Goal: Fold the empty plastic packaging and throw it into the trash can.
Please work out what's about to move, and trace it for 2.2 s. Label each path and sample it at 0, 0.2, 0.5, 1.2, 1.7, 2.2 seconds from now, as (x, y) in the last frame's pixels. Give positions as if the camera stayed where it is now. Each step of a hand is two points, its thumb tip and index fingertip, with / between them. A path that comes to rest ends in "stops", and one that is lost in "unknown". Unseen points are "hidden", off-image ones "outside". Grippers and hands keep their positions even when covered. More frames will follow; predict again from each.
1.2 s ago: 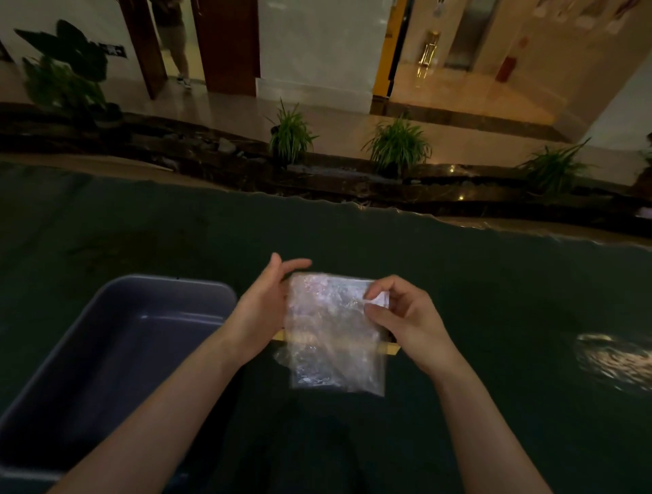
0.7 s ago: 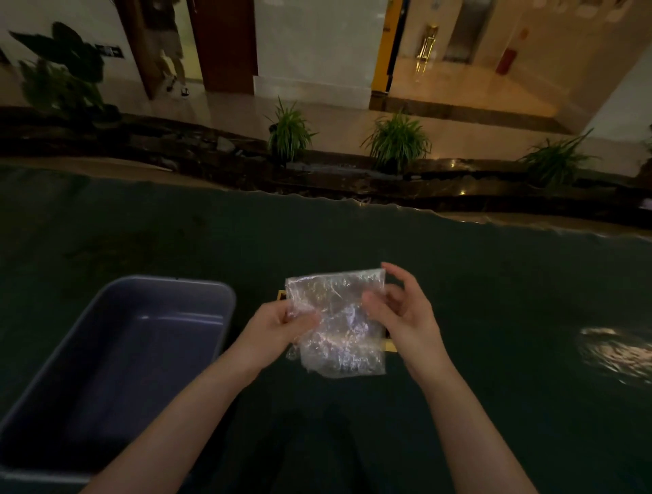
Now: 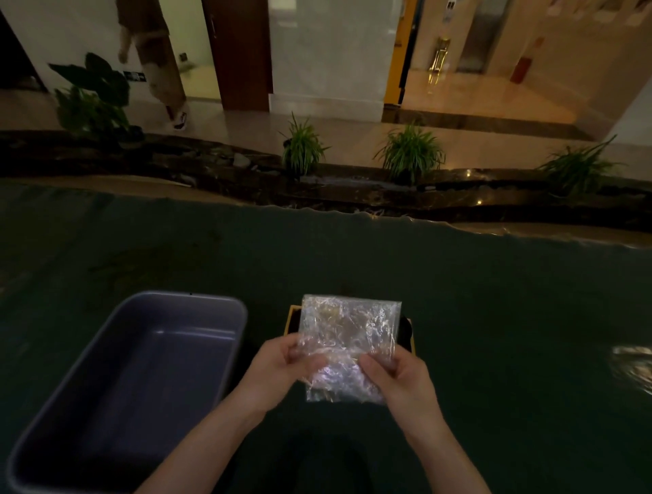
clear plastic packaging: (349, 346) (356, 343) (362, 363) (444, 468) outside outside
left hand: (323, 358)/(327, 344) (332, 359)/(328, 342) (328, 373)/(331, 352) (396, 435)/(406, 442) outside outside
right hand: (361, 359)/(360, 348) (365, 356)/(366, 351) (381, 348)/(377, 337) outside outside outside

